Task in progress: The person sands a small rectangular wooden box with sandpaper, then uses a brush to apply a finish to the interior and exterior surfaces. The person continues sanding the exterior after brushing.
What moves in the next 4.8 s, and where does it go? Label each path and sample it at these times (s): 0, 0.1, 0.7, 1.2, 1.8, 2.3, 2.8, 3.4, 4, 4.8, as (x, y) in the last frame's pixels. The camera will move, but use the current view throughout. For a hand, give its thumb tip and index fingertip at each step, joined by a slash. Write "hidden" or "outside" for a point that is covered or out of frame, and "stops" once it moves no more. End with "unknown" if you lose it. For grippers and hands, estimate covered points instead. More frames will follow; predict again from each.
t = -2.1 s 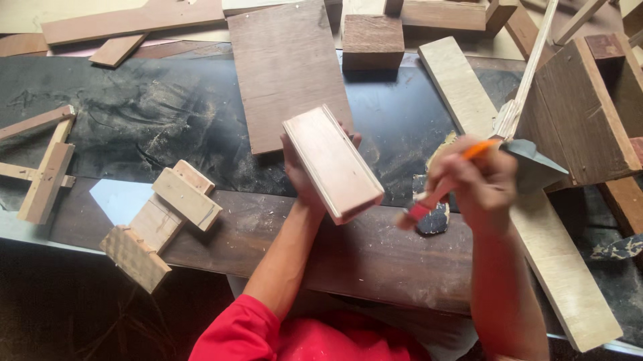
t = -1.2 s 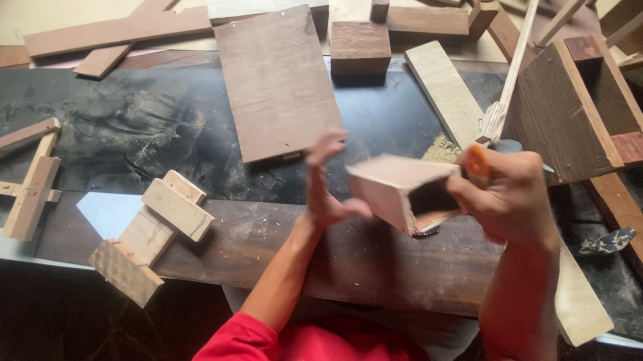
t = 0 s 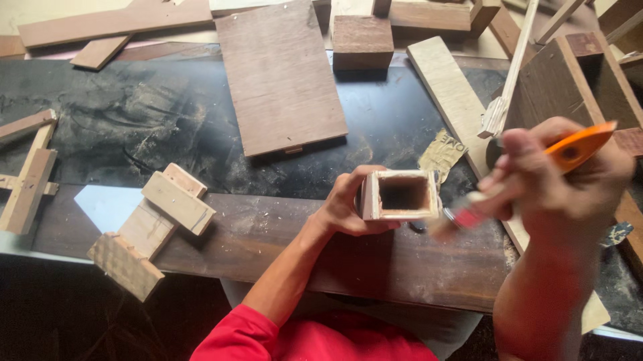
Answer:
paintbrush with orange-tipped handle: (517, 185) (524, 168) (534, 151) (539, 156) (532, 164) (543, 159) (523, 190) (468, 193) (455, 189) (453, 175)
right hand: (521, 125)/(510, 148) (543, 117)/(529, 140) (540, 113)/(527, 132) (549, 110)/(529, 136) (546, 112)/(524, 139) (558, 117)/(531, 140) (527, 134)/(509, 157) (481, 166)/(467, 176) (468, 159)/(458, 177) (447, 147)/(440, 159)

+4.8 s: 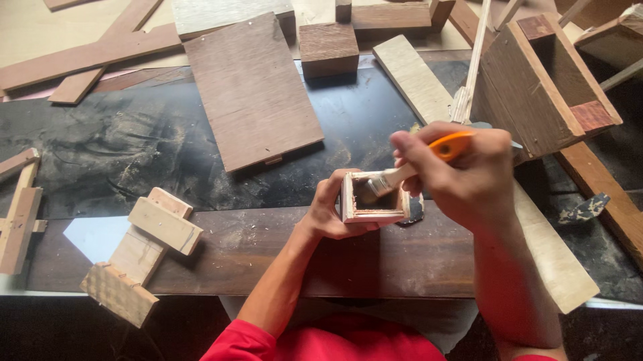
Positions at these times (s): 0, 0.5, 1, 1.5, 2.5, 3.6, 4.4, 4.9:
paintbrush with orange-tipped handle: (414, 167) (433, 172) (433, 172) (453, 159) (406, 225) (403, 221) (387, 196) (418, 149)
right hand: (404, 142)/(401, 154) (435, 128)/(425, 135) (417, 135)/(416, 135) (465, 124)/(469, 111) (406, 247)/(380, 236) (387, 241)/(378, 228) (369, 205)/(367, 180) (413, 126)/(427, 105)

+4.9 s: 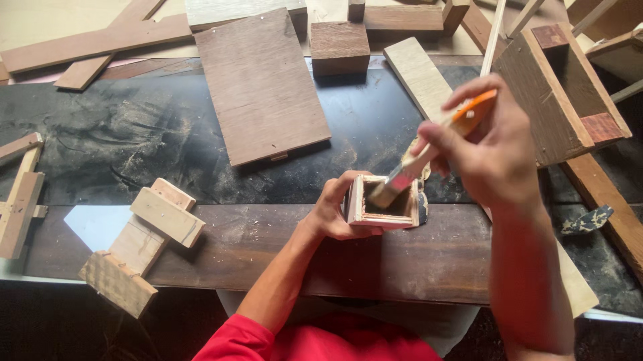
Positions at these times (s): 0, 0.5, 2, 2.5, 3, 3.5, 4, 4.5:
small rectangular wooden box: (383, 202) (385, 201) (344, 163) (344, 159) (342, 162) (353, 169) stops
paintbrush with orange-tipped handle: (430, 150) (430, 152) (418, 185) (398, 193) (466, 151) (474, 160) (454, 184) (447, 195)
left hand: (379, 233)/(376, 179) (380, 233)/(376, 179) (369, 181)/(330, 158) (358, 173)/(326, 155) (357, 167)/(324, 156) (373, 185)/(334, 158) (375, 187)/(332, 155) (371, 180)/(333, 155)
right hand: (426, 128)/(441, 106) (406, 145)/(404, 103) (411, 209)/(431, 200) (415, 212)/(424, 191) (479, 181)/(501, 167) (497, 147)/(506, 134) (494, 157)/(485, 154) (480, 189)/(470, 172)

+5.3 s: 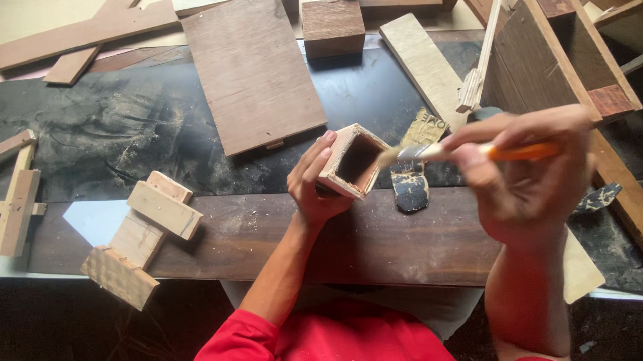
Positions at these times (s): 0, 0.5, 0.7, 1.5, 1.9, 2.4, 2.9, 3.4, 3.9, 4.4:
small rectangular wooden box: (352, 162) (353, 165) (350, 164) (357, 173) (355, 169) (363, 174) (324, 157) (316, 170) (319, 176) (323, 174)
paintbrush with orange-tipped handle: (464, 152) (439, 204) (469, 167) (418, 178) (451, 147) (425, 200) (430, 191) (379, 172) (372, 190) (406, 139)
left hand: (370, 177)/(327, 151) (363, 175)/(328, 150) (368, 179)/(327, 152) (372, 187)/(335, 157) (370, 181)/(332, 154) (378, 197)/(343, 155) (338, 172)/(311, 132) (277, 148)/(327, 132) (284, 150)/(334, 143) (290, 152)/(336, 138)
right hand: (468, 150)/(495, 140) (459, 187)/(485, 172) (476, 163)/(507, 150) (431, 174)/(460, 161) (450, 157)/(481, 150) (438, 192)/(450, 182) (453, 182)/(472, 167) (391, 183)/(397, 168) (379, 182)/(385, 170) (406, 147)/(411, 136)

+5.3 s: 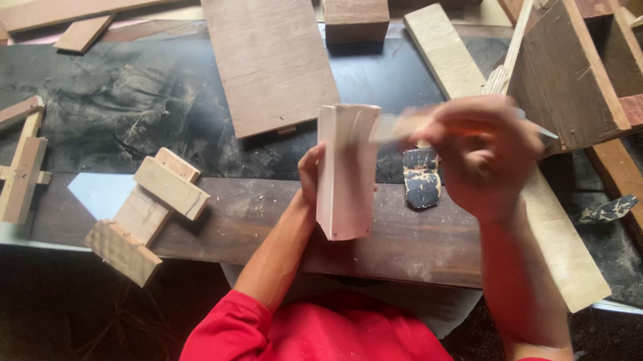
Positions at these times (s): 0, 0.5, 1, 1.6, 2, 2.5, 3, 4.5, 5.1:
small rectangular wooden box: (347, 171) (340, 167) (336, 169) (340, 170) (341, 176) (340, 175) (344, 181) (368, 169) (367, 166)
paintbrush with orange-tipped handle: (427, 127) (440, 118) (419, 177) (466, 111) (436, 157) (436, 121) (406, 166) (423, 143) (437, 117)
left hand: (319, 146)/(365, 138) (311, 141)/(358, 139) (308, 137)/(356, 135) (311, 142)/(361, 142) (312, 144)/(363, 140) (311, 140)/(364, 147) (315, 148)/(364, 144) (341, 134)/(367, 133) (342, 133)/(364, 143)
right hand: (423, 138)/(428, 124) (451, 125)/(454, 117) (449, 151)/(438, 145) (480, 115)/(481, 103) (469, 138)/(462, 128) (441, 142)/(444, 129) (433, 172)/(433, 165) (414, 136)/(423, 129) (454, 105)/(444, 110)

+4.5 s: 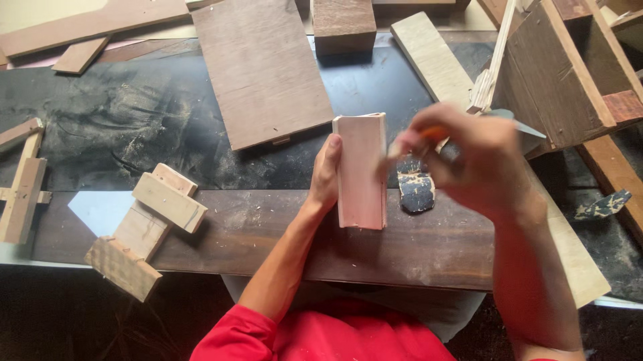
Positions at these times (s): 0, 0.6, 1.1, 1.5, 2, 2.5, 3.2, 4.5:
small rectangular wooden box: (361, 171) (361, 169) (362, 166) (362, 166) (362, 166) (362, 166) (362, 168) (369, 182)
paintbrush with orange-tipped handle: (410, 144) (422, 119) (440, 136) (431, 125) (432, 127) (426, 129) (425, 130) (383, 133)
right hand: (401, 138)/(409, 131) (436, 107)/(428, 111) (464, 104)/(465, 109) (452, 113)/(457, 111) (442, 111)/(456, 112) (435, 116)/(448, 116) (433, 115)/(448, 116) (383, 128)/(393, 127)

